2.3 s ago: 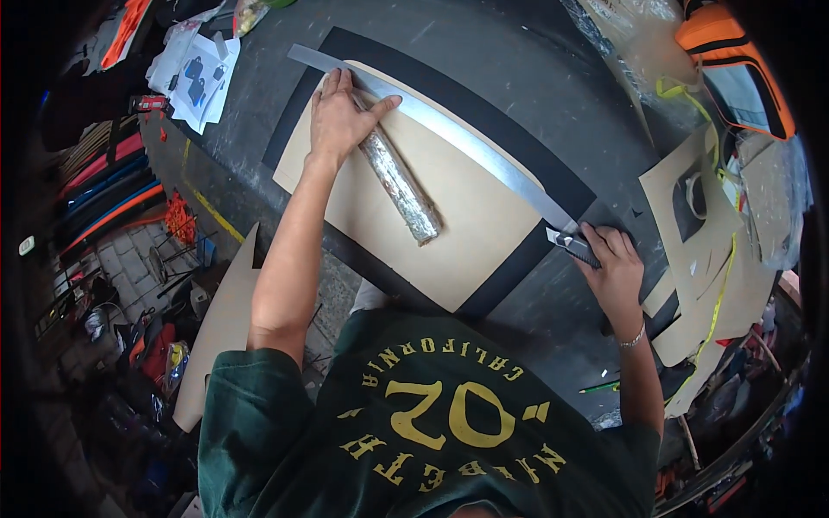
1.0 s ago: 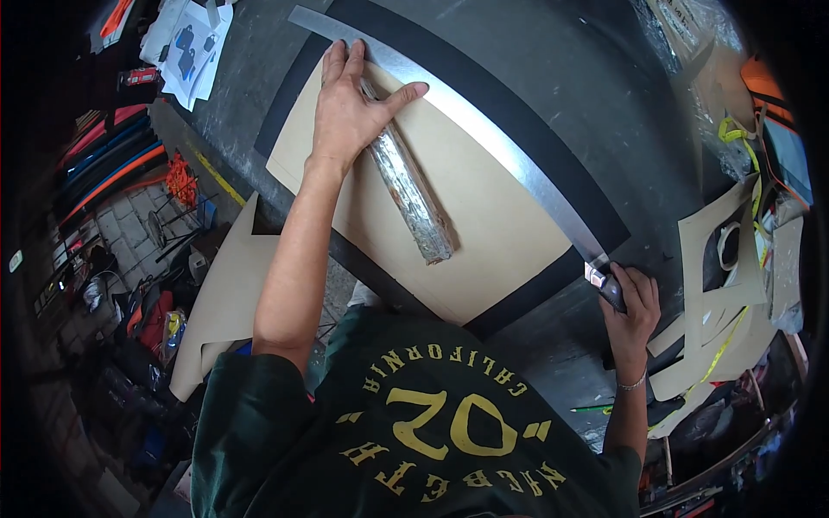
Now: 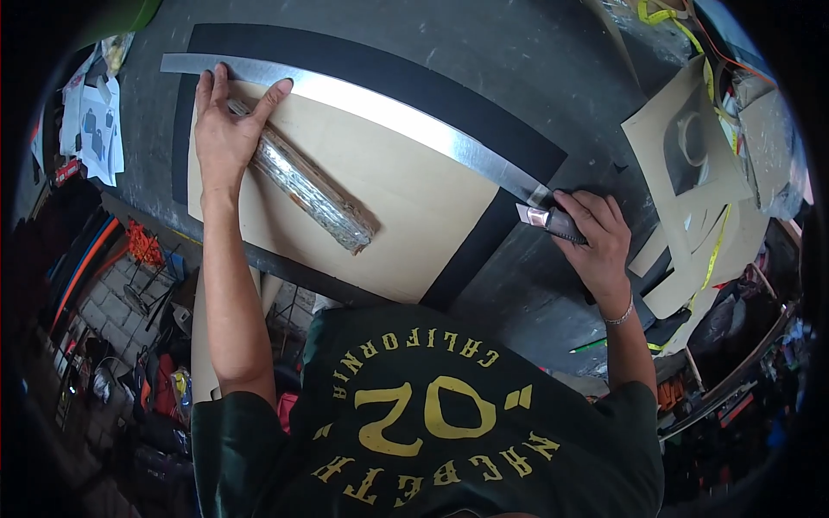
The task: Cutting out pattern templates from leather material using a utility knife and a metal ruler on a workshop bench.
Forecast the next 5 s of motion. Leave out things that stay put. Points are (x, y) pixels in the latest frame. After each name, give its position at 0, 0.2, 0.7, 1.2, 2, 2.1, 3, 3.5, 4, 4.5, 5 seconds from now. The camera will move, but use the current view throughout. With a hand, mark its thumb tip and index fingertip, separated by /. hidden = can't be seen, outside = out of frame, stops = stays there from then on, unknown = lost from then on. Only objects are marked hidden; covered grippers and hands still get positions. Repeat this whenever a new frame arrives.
long metal ruler: (376, 107) (375, 108) (373, 105) (377, 78) (398, 60) (400, 61) (406, 72) (423, 73) (424, 76) (399, 64) (383, 62)
grey utility knife: (554, 223) (553, 222) (552, 219) (537, 150) (330, 65) (331, 66) (286, 50) (276, 59) (305, 63) (426, 108) (493, 141)
short worn knife blade: (523, 212) (522, 212) (521, 209) (492, 108) (294, 61) (296, 62) (252, 54) (246, 63) (312, 74) (393, 99) (462, 129)
left hand: (294, 88)/(224, 71) (295, 89)/(223, 72) (294, 91)/(223, 72) (338, 87)/(280, 65) (397, 101)/(303, 51) (387, 97)/(302, 51) (399, 107)/(308, 42) (402, 104)/(308, 41) (394, 91)/(291, 45) (402, 128)/(304, 51) unknown
right hand: (564, 233)/(564, 194) (564, 233)/(564, 193) (565, 231)/(562, 192) (539, 169)/(541, 128) (360, 59)/(315, 46) (358, 60)/(316, 48) (307, 47)/(270, 37) (289, 55)/(266, 38) (323, 70)/(298, 44) (481, 123)/(420, 90) (540, 171)/(494, 131)

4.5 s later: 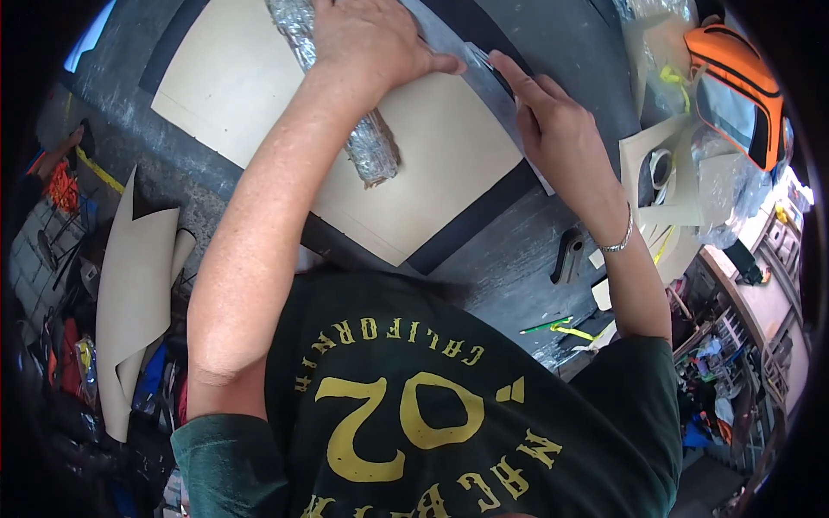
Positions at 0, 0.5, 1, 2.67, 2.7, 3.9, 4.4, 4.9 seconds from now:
long metal ruler: (434, 31) (419, 24) (404, 17) outside outside outside hidden hidden
grey utility knife: (495, 73) (531, 126) (548, 142) (201, 74) (202, 63) (209, 69) stops
short worn knife blade: (471, 51) (515, 105) (532, 117) (185, 52) (187, 41) (146, 48) stops
right hand: (533, 107)/(502, 55) (559, 165)/(539, 117) (533, 172)/(561, 147) (199, 97)/(215, 76) (201, 87)/(218, 64) (238, 87)/(233, 82) (185, 134)/(189, 114) (181, 154)/(188, 143)

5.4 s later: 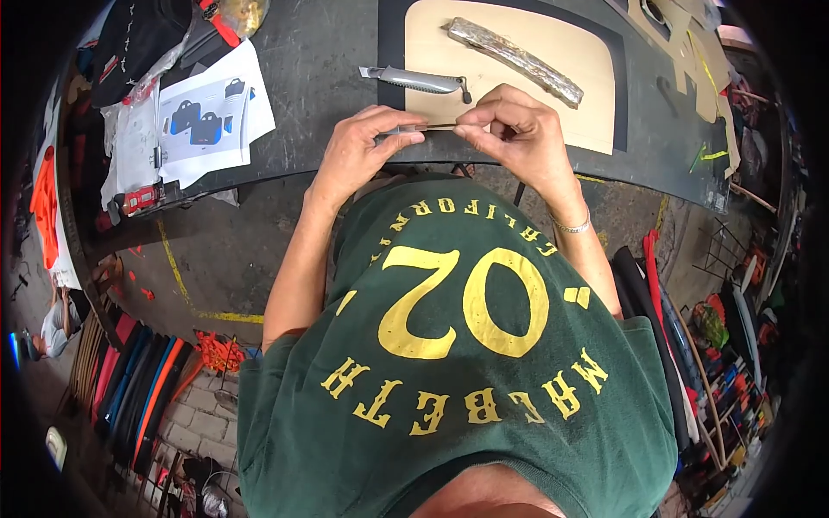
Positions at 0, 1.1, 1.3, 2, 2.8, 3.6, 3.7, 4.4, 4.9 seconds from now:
grey utility knife: (416, 80) (416, 80) (416, 80) (416, 80) (416, 80) (416, 80) (465, 72) (528, 84) (667, 158)
clear plastic blade case: (396, 132) (407, 138) (418, 132) (432, 144) (431, 149) (242, 39) (242, 39) hidden hidden
clear plastic cap of blade case: hidden (502, 149) (499, 142) (461, 111) (451, 119) hidden hidden hidden hidden
long new snap-off blade: (440, 127) (474, 69) (472, 66) (441, 28) (437, 34) (511, 94) (540, 93) (671, 108) (671, 108)
left hand: (422, 137)/(422, 118) (431, 129)/(440, 122) (432, 131)/(446, 123) (444, 132)/(462, 118) (445, 136)/(458, 142) (383, 56)/(379, 33) (434, 80)/(438, 59) (519, 106)/(537, 76) (663, 155)/(677, 153)
right hand: (467, 130)/(468, 120) (502, 84)/(496, 93) (504, 78)/(497, 87) (491, 46)/(481, 52) (476, 50)/(469, 63) (533, 93)/(526, 102) (555, 107)/(548, 112) (660, 151)/(647, 151) (666, 168)/(659, 164)

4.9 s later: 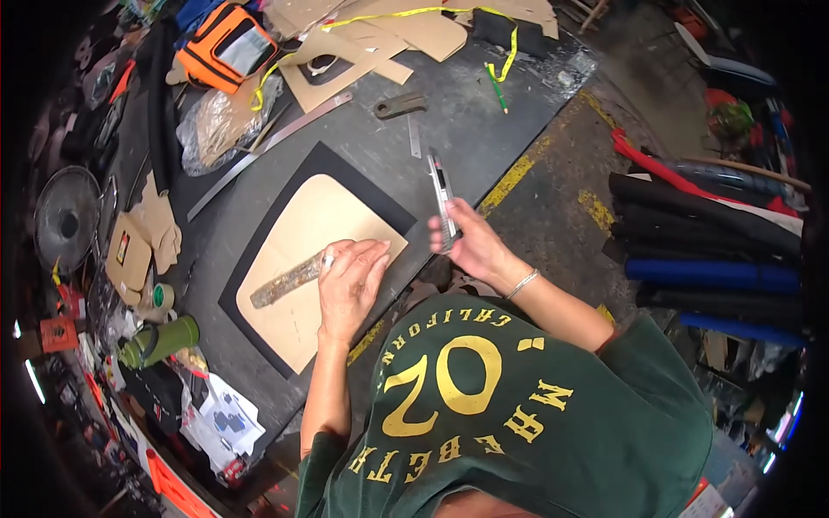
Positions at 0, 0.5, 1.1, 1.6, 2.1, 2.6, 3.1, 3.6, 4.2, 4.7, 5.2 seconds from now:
grey utility knife: (442, 201) (419, 187) (439, 225) (443, 228) (423, 209) (461, 230) (439, 204) (428, 222) stops
long new snap-off blade: (414, 135) (414, 135) (414, 135) (414, 135) (414, 135) (414, 135) (414, 135) (392, 179) (411, 186) (427, 184) (429, 183)
short worn knife blade: hidden hidden hidden hidden hidden hidden (547, 140) (561, 151) hidden hidden hidden
red knife end cap: hidden hidden hidden (456, 189) (462, 166) stops
small red and black knife slider: (440, 179) (405, 190) hidden hidden hidden hidden hidden hidden (449, 206) (438, 209) (444, 213)
left hand: (389, 261)/(390, 246) (442, 196)/(433, 167) (444, 220)/(438, 200) (450, 236)/(457, 217) (442, 226)/(429, 211) (463, 234)/(454, 210) (431, 214)/(429, 200) (394, 192)/(379, 179) (414, 190)/(409, 186) (423, 187)/(423, 185) (431, 186)/(428, 185)
right hand: (451, 209)/(442, 214) (460, 190)/(444, 186) (450, 181)/(437, 180) (470, 179)/(457, 183) (435, 211)/(443, 226) (459, 213)/(447, 225) (551, 145)/(547, 148) (561, 149)/(564, 139) (450, 213)/(449, 205) (438, 214)/(438, 207) (448, 202)/(443, 205)

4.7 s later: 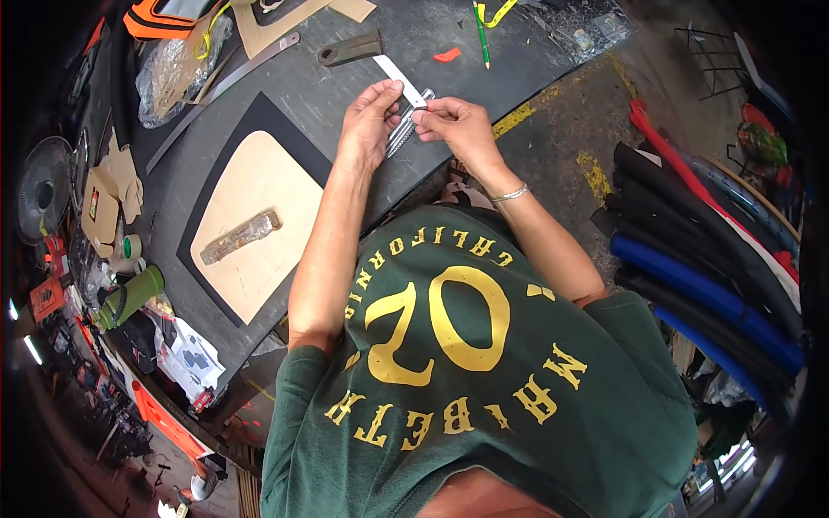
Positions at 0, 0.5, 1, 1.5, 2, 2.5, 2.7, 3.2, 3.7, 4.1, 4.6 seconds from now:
grey utility knife: (405, 126) (405, 126) (384, 89) (316, 70) (330, 81) (369, 113) (352, 115) (320, 136) (341, 153) (328, 156) (317, 124)
long new snap-off blade: (400, 80) (400, 80) (451, 63) (379, 126) (367, 118) (324, 88) (306, 95) (273, 131) (283, 136) (267, 141) (265, 131)
red knife end cap: (447, 54) (447, 54) (447, 54) (447, 54) (447, 54) (447, 54) (447, 54) (426, 65) hidden hidden hidden
small red and black knife slider: (422, 110) (429, 114) hidden hidden hidden (392, 127) (371, 121) (337, 135) hidden hidden hidden
left hand: (399, 85)/(400, 83) (409, 82)/(406, 83) (397, 92)/(390, 73) (309, 42)/(327, 23) (317, 56)/(343, 33) (356, 78)/(363, 65) (331, 88)/(341, 73) (296, 112)/(309, 102) (324, 108)/(338, 101) (334, 152)/(332, 121) (298, 161)/(286, 140)
right hand: (421, 116)/(422, 108) (432, 100)/(426, 104) (475, 103)/(471, 111) (425, 148)/(433, 151) (414, 143)/(419, 144) (397, 126)/(402, 120) (427, 81)/(430, 77) (433, 71)/(429, 69) (375, 158)/(388, 132) (372, 174)/(361, 150) (353, 124)/(340, 106)

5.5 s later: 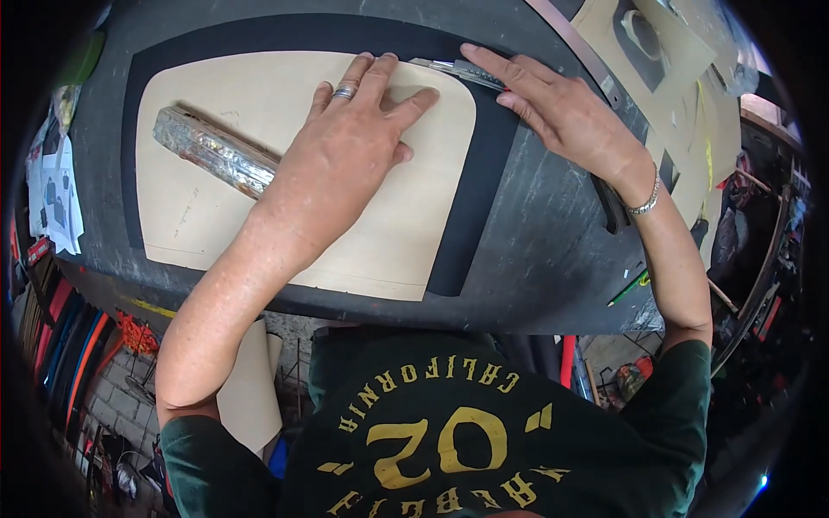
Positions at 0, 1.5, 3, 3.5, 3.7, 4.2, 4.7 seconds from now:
grey utility knife: (477, 74) (482, 84) (533, 127) (566, 180) (569, 188) (561, 218) (559, 233)
long new snap-off blade: (433, 65) (455, 76) (524, 111) (564, 151) (570, 158) (572, 186) (569, 203)
left hand: (404, 142)/(432, 92) (402, 130)/(437, 89) (449, 132)/(505, 109) (495, 149)/(550, 132) (506, 155)/(559, 142) (514, 163)/(564, 165) (536, 171)/(575, 168)
right hand: (509, 100)/(472, 54) (538, 116)/(484, 84) (559, 201)/(547, 129) (562, 234)/(582, 173) (554, 242)/(587, 182) (545, 258)/(586, 210) (535, 276)/(586, 228)

